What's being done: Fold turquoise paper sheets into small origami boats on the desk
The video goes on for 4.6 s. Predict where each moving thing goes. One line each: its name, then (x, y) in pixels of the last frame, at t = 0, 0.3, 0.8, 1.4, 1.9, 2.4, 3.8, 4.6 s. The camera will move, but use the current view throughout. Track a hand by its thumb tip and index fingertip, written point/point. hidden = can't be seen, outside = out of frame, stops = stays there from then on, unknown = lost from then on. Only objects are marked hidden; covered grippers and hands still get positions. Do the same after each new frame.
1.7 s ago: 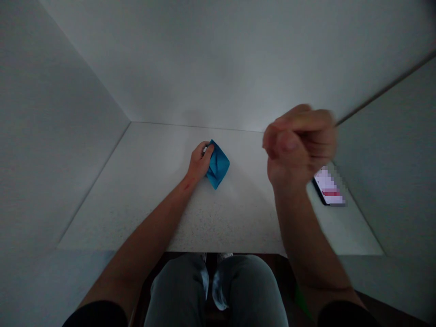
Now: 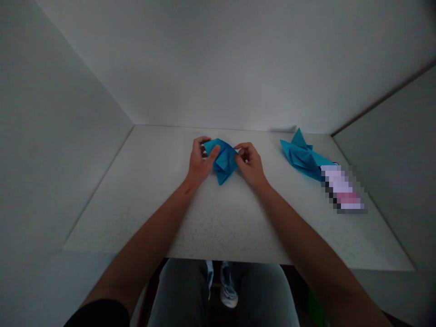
turquoise origami paper sheet: (223, 160) (229, 155) (227, 155) (234, 161) (228, 163) (226, 167) (231, 155) (232, 152)
left hand: (218, 146)/(209, 141) (221, 155)/(218, 152) (218, 149)/(216, 152) (225, 160)/(218, 167) (215, 153)/(212, 158) (219, 150)/(229, 144) (216, 149)/(216, 155) (215, 148)/(213, 145)
right hand: (234, 155)/(235, 150) (243, 150)/(246, 144) (233, 151)/(230, 144) (235, 152)/(237, 140) (243, 154)/(241, 140) (233, 162)/(233, 162) (261, 141)/(253, 149) (236, 150)/(236, 149)

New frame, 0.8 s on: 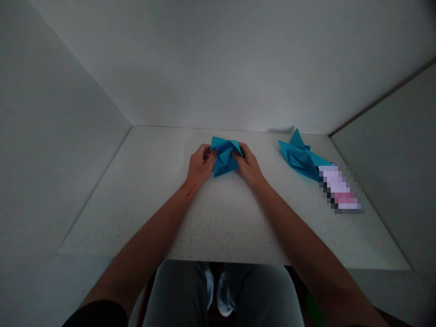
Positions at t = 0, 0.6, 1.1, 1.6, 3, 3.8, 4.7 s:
turquoise origami paper sheet: (225, 156) (233, 162) (226, 164) (224, 168) (229, 156) (230, 153) (230, 149)
left hand: (217, 150)/(215, 153) (223, 161)/(217, 168) (213, 154)/(210, 159) (217, 151)/(227, 145) (214, 150)/(214, 156) (213, 150)/(212, 146) (201, 139)/(204, 151)
right hand: (231, 152)/(229, 145) (234, 153)/(236, 141) (241, 155)/(239, 141) (231, 163)/(231, 163) (259, 142)/(252, 150) (234, 151)/(234, 150) (258, 139)/(253, 143)

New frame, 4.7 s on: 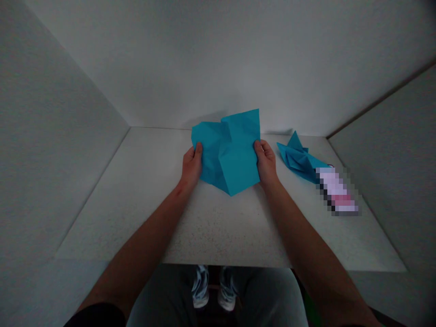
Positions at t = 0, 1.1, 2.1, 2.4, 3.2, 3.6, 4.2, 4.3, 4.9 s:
turquoise origami paper sheet: (229, 152) (161, 199) (142, 186) (139, 191) (134, 193) stops
turquoise origami paper sheet: (296, 160) (296, 160) (296, 160) (296, 160) (296, 160) (296, 160) (299, 133) (267, 117) (239, 161)
left hand: (200, 141)/(203, 153) (123, 208)/(105, 191) (136, 206)/(132, 189) (137, 242)/(146, 216) (151, 220)/(129, 201) (291, 163)/(297, 154) (272, 138)/(271, 136) (249, 137)/(245, 134) (232, 162)/(228, 157)
right hand: (257, 142)/(252, 146) (244, 148)/(244, 150) (239, 148)/(239, 152) (241, 149)/(241, 152) (239, 148)/(240, 152) (230, 153)/(229, 154) (236, 151)/(235, 154) (241, 148)/(237, 152) (247, 145)/(242, 152)

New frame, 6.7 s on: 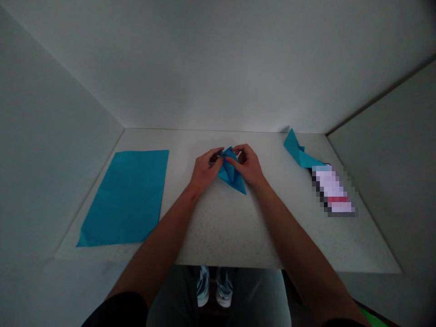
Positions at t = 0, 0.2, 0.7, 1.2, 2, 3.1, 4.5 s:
turquoise origami paper sheet: (231, 171) (230, 172) (226, 176) (228, 174) (233, 154) (228, 150) (220, 163)
left hand: (222, 157)/(224, 150) (221, 154)/(221, 155) (222, 153)/(221, 157) (223, 154)/(222, 158) (230, 166)/(229, 154) (216, 157)/(216, 141) (215, 152)/(212, 144)
right hand: (226, 158)/(232, 152) (225, 159)/(233, 153) (222, 161)/(229, 157) (224, 160)/(228, 156) (251, 142)/(250, 149) (250, 141)/(249, 149) (226, 160)/(224, 152)

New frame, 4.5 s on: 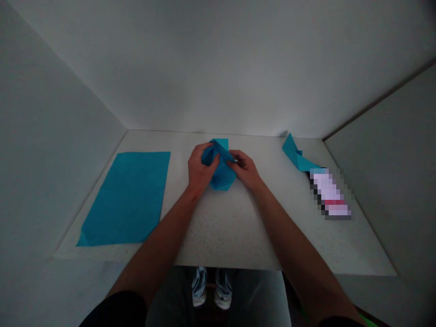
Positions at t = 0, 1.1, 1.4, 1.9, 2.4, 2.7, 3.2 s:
turquoise origami paper sheet: (220, 165) (222, 164) (227, 162) (228, 153) (223, 140) (236, 158) (227, 200)
left hand: (216, 155)/(213, 146) (212, 150)/(211, 152) (193, 146)/(196, 150) (184, 142)/(186, 146) (203, 144)/(202, 152) (204, 157)/(203, 165) (216, 204)/(216, 185)
right hand: (226, 162)/(224, 154) (231, 156)/(225, 156) (242, 148)/(237, 151) (260, 143)/(250, 135) (250, 154)/(245, 153) (271, 175)/(268, 178) (253, 207)/(247, 194)

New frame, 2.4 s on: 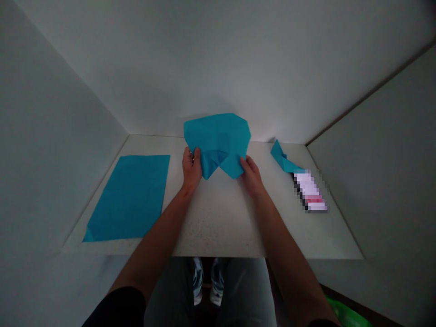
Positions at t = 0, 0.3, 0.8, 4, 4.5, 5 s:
turquoise origami paper sheet: (218, 144) (229, 160) (221, 198) (128, 199) stops
turquoise origami paper boat: (284, 161) (284, 161) (284, 161) (284, 161) (284, 161) (252, 164)
left hand: (200, 148)/(199, 154) (201, 159)/(200, 166) (212, 201)/(211, 184) (156, 211)/(143, 195) stops
right hand: (241, 157)/(237, 156) (259, 174)/(257, 178) (244, 202)/(239, 192) outside (299, 176)/(298, 166) (265, 179)/(261, 173)

